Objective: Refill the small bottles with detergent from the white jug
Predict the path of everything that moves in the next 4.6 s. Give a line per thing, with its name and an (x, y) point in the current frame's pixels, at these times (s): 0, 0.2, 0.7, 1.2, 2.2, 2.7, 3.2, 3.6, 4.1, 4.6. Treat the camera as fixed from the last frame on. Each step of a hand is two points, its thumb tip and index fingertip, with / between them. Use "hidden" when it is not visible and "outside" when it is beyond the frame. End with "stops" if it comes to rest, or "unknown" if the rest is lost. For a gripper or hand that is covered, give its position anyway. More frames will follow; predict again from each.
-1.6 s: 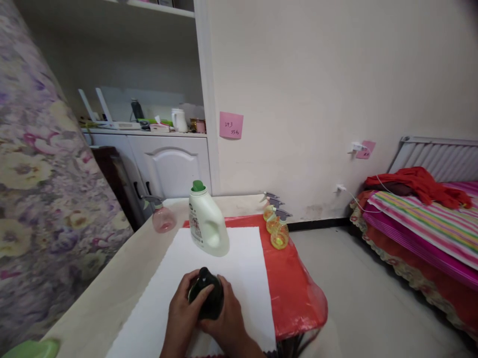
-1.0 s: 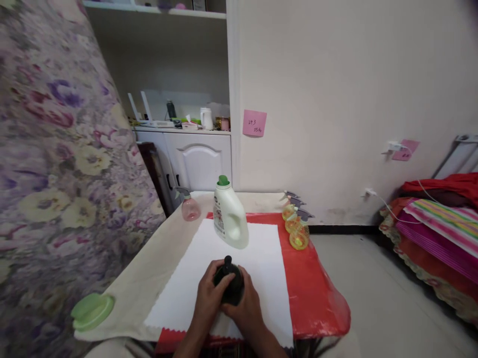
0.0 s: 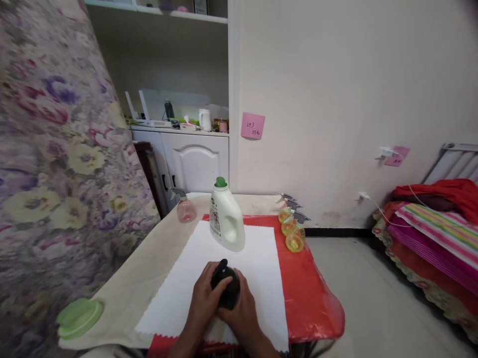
dark green pump bottle: (226, 285) (225, 286) (224, 285) (224, 283) (224, 286) (223, 287) (222, 290) (236, 282) (299, 263) (305, 261)
left hand: (229, 275)/(228, 265) (227, 275)/(229, 266) (226, 274)/(224, 264) (228, 273)/(225, 264) (225, 276)/(223, 267) (203, 272)/(210, 263) (203, 290)/(209, 274) (207, 286)/(208, 273) stops
right hand: (219, 309)/(235, 270) (220, 311)/(235, 270) (219, 310)/(235, 269) (217, 311)/(234, 268) (218, 310)/(234, 270) (217, 312)/(234, 271) (217, 312)/(234, 273) (230, 302)/(247, 266) (295, 272)/(306, 255) (303, 272)/(309, 252)

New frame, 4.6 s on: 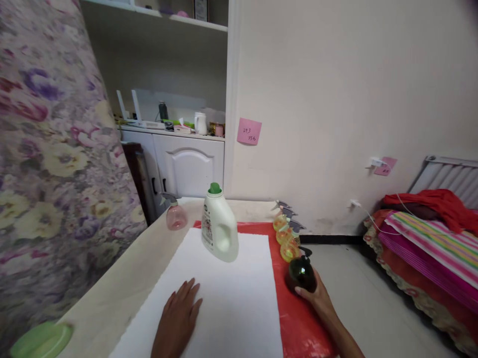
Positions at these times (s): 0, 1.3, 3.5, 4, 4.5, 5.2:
left hand: (198, 302)/(198, 286) (198, 302)/(199, 286) (195, 311)/(198, 293) (194, 312)/(198, 295) (193, 311)/(197, 295) (189, 308)/(196, 294)
right hand: (299, 286)/(305, 263) (300, 285)/(305, 262) (230, 326)/(229, 334) unknown

